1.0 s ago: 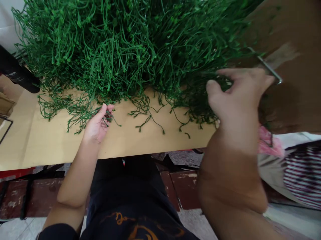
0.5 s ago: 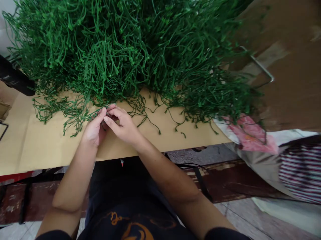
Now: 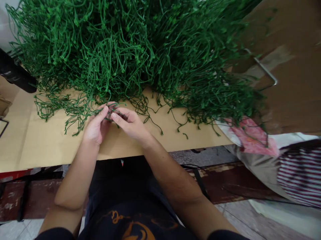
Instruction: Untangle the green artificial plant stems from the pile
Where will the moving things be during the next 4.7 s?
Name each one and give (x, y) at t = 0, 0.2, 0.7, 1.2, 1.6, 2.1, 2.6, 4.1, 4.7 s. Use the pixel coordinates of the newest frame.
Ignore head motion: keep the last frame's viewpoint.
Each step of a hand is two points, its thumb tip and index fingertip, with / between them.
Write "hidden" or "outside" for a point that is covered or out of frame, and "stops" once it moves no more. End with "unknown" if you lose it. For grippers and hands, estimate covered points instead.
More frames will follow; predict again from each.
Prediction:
small tangle of green artificial stems: (110, 113) (112, 115) (109, 122) (105, 116) (120, 116) (118, 113) (116, 112) (121, 117) (127, 118)
left hand: (107, 105)/(112, 105) (107, 105)/(111, 104) (107, 107)/(107, 107) (100, 101)/(108, 106) (107, 101)/(124, 108) (115, 110)/(124, 110) (109, 108)/(108, 109) (119, 114)/(120, 119) (127, 121)/(127, 124)
right hand: (111, 115)/(113, 121) (117, 113)/(120, 121) (116, 112)/(120, 126) (212, 59)/(218, 74) (138, 115)/(139, 114) (127, 114)/(125, 119) (128, 119)/(126, 115) (125, 115)/(124, 118) (130, 124)/(132, 121)

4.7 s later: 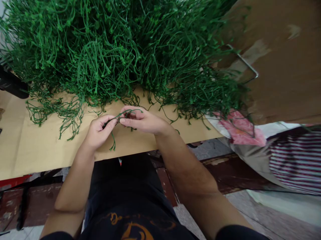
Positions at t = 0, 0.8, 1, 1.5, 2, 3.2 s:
small tangle of green artificial stems: (117, 119) (110, 127) (106, 127) (102, 125) (111, 123) (107, 122)
left hand: (118, 122)/(118, 125) (104, 125)/(100, 134) (97, 122)/(94, 134) (95, 127)/(94, 133) (114, 130)/(114, 132) (109, 113)/(112, 119)
right hand: (119, 124)/(123, 121) (119, 123)/(122, 133) (117, 120)/(120, 132) (117, 115)/(121, 127) (123, 107)/(125, 118) unknown

